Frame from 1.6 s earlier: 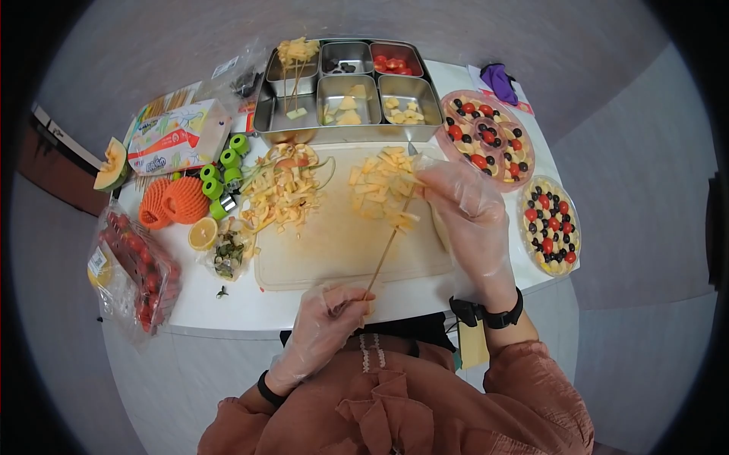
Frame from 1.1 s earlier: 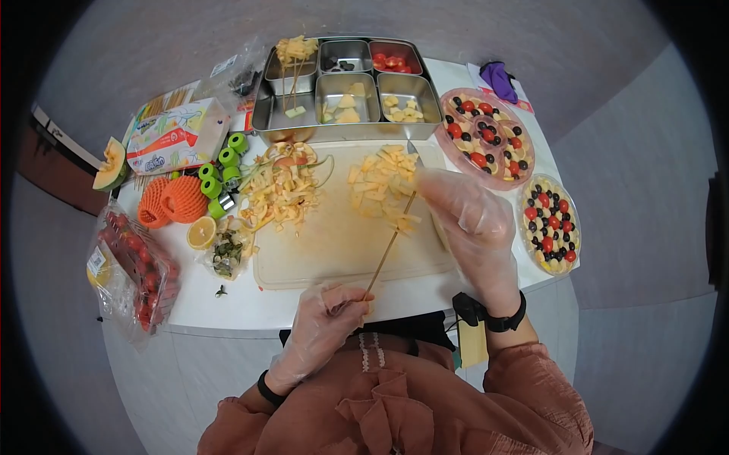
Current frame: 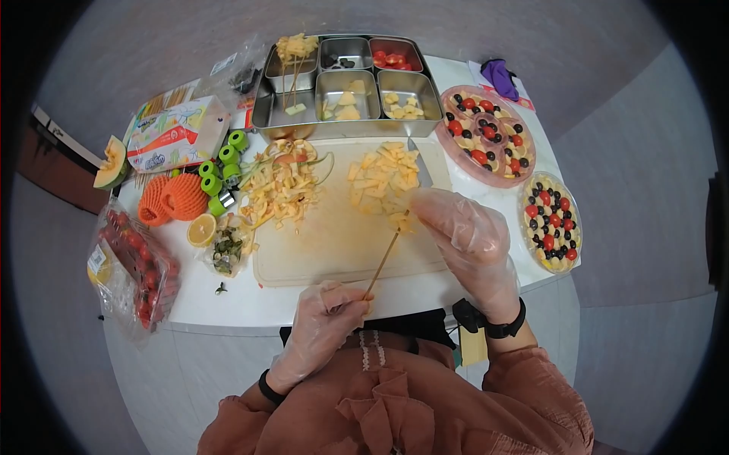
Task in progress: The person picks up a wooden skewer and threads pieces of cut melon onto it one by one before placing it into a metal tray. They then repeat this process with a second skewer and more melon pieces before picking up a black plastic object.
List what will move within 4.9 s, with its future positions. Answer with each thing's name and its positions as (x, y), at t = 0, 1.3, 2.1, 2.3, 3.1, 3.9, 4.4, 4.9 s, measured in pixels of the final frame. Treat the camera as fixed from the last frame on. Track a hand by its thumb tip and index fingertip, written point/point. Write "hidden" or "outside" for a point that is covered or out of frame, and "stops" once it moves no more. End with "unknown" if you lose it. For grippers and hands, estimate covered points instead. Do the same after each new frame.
wooden skewer with melon pieces: (388, 248) (339, 233) (340, 240) (356, 243) (378, 243) stops
small cut melon piece: hidden hidden (378, 179) (388, 174) (407, 172) (403, 183) (402, 196) (402, 202)
left hand: (362, 309)/(366, 302) (334, 288)/(340, 280) (330, 293)/(337, 284) (339, 298)/(346, 290) (355, 305)/(359, 299) stops

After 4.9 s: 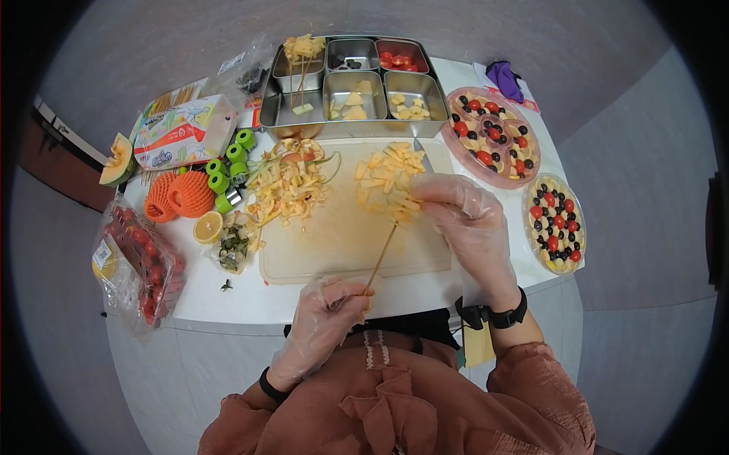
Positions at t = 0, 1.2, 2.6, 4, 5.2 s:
wooden skewer with melon pieces: (386, 243) (357, 242) (386, 244) stops
small cut melon piece: hidden hidden (415, 168) (419, 182) (413, 201)
left hand: (364, 303)/(369, 298) (344, 299)/(350, 289) (364, 302)/(368, 297) stops
right hand: (427, 210)/(421, 197) (418, 190)/(408, 177) (428, 179)/(424, 162) (439, 204)/(435, 188) (438, 206)/(432, 195)

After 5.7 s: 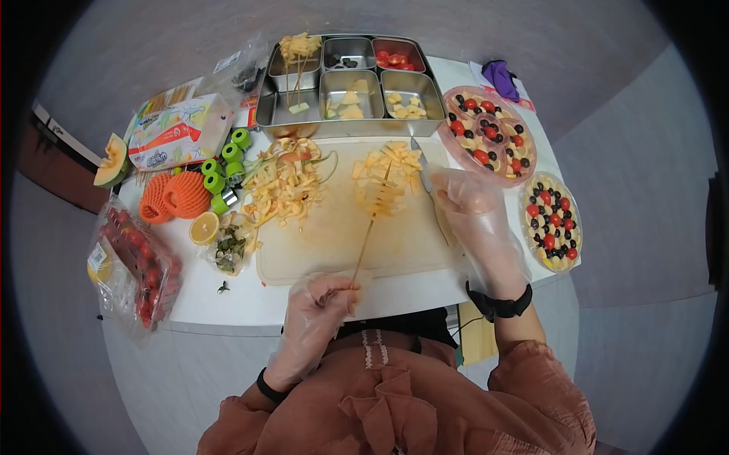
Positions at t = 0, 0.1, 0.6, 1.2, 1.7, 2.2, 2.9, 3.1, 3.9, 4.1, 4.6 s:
wooden skewer with melon pieces: (364, 243) (364, 243) (361, 238) (364, 241) (388, 254) (394, 256) (399, 253) (400, 251) stops
small cut melon piece: hidden hidden (412, 176) (419, 173) (432, 169) (434, 181) (436, 183) (435, 183) (432, 182) (430, 185) (429, 189)
left hand: (351, 297)/(355, 291) (349, 295)/(356, 291) (340, 289)/(349, 284) (342, 296)/(351, 289) (359, 307)/(367, 302) (364, 308)/(372, 304) (367, 305)/(375, 301) stops
right hand: (452, 190)/(447, 191) (442, 195)/(439, 197) (424, 188)/(423, 186) (434, 179)/(426, 167) (439, 191)/(440, 166) (443, 198)/(444, 178) (445, 199)/(451, 182) (445, 199)/(449, 183) (445, 197)/(447, 181) (446, 197)/(447, 184) (445, 203)/(445, 194)

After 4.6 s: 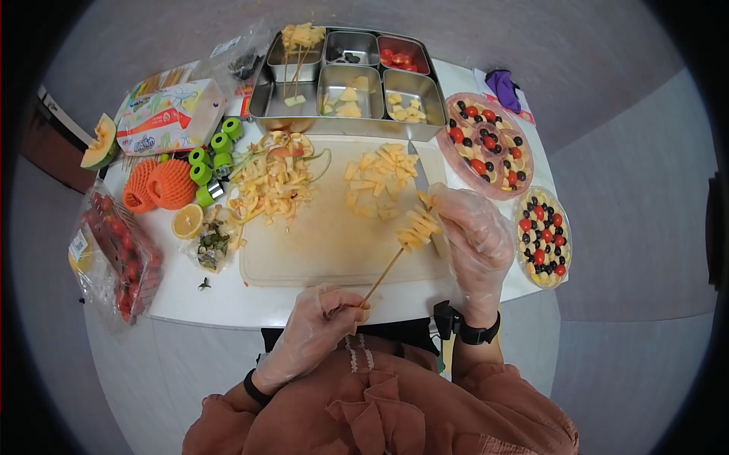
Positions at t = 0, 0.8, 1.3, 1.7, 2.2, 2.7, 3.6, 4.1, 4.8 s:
wooden skewer with melon pieces: (394, 258) (393, 257) (391, 256) (392, 255) (392, 252) (392, 252) (395, 253) (370, 253) (367, 262)
left hand: (357, 312)/(362, 311) (357, 312)/(361, 310) (353, 309)/(356, 302) (351, 304)/(351, 297) (350, 302)/(351, 295) (353, 303)/(352, 295) (355, 303)/(355, 296) (350, 305)/(358, 304) (353, 306)/(360, 299)
right hand: (442, 215)/(444, 207) (439, 220)/(445, 207) (445, 217)/(448, 206) (450, 222)/(453, 210) (447, 220)/(446, 206) (446, 217)/(446, 205) (446, 225)/(448, 216) (446, 229)/(445, 213) (401, 239)/(410, 227)

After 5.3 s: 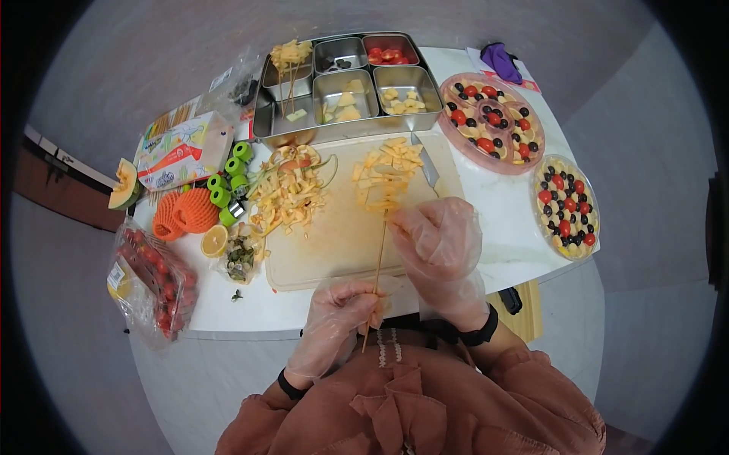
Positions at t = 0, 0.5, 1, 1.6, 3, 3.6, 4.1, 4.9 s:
wooden skewer with melon pieces: (379, 256) (384, 253) (386, 252) (385, 252) (387, 255) (393, 255) stops
left hand: (373, 300)/(379, 295) (372, 297)/(383, 292) (376, 297)/(385, 291) (376, 298)/(383, 291) (376, 301)/(385, 297) (379, 301)/(388, 297) stops
right hand: (402, 227)/(400, 219) (420, 222)/(420, 213) (411, 223)/(407, 210) (407, 227)/(410, 219) (411, 222)/(414, 207) (419, 223)/(434, 211) (416, 222)/(427, 210) (414, 224)/(430, 219)

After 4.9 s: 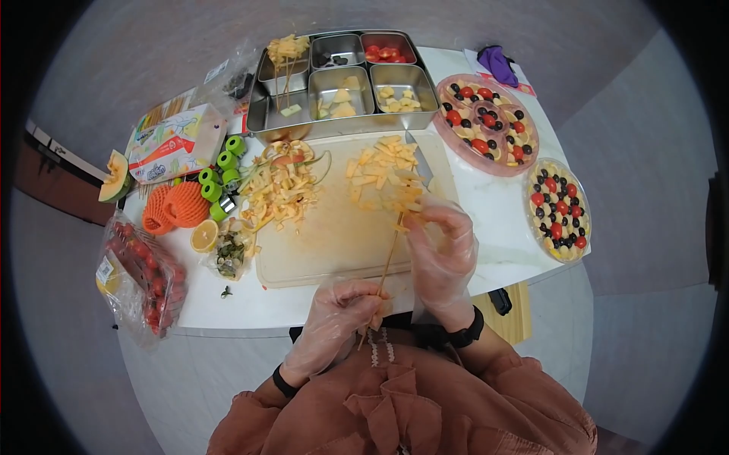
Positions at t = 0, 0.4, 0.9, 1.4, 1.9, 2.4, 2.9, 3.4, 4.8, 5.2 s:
left hand: (375, 302)/(385, 299) (374, 302)/(386, 297) (374, 302)/(385, 299) (375, 303)/(384, 299) (374, 301)/(384, 297) (373, 295)/(375, 286) (369, 293)/(371, 283) (369, 293)/(370, 284) (370, 299)/(378, 295) (371, 300)/(381, 297)
right hand: (408, 222)/(425, 217) (409, 221)/(426, 223) (424, 225)/(441, 217) (423, 221)/(434, 215) (426, 230)/(430, 222) (426, 211)/(447, 204) (423, 208)/(442, 196) (419, 214)/(440, 200) (425, 230)/(448, 214) (438, 225)/(459, 205)

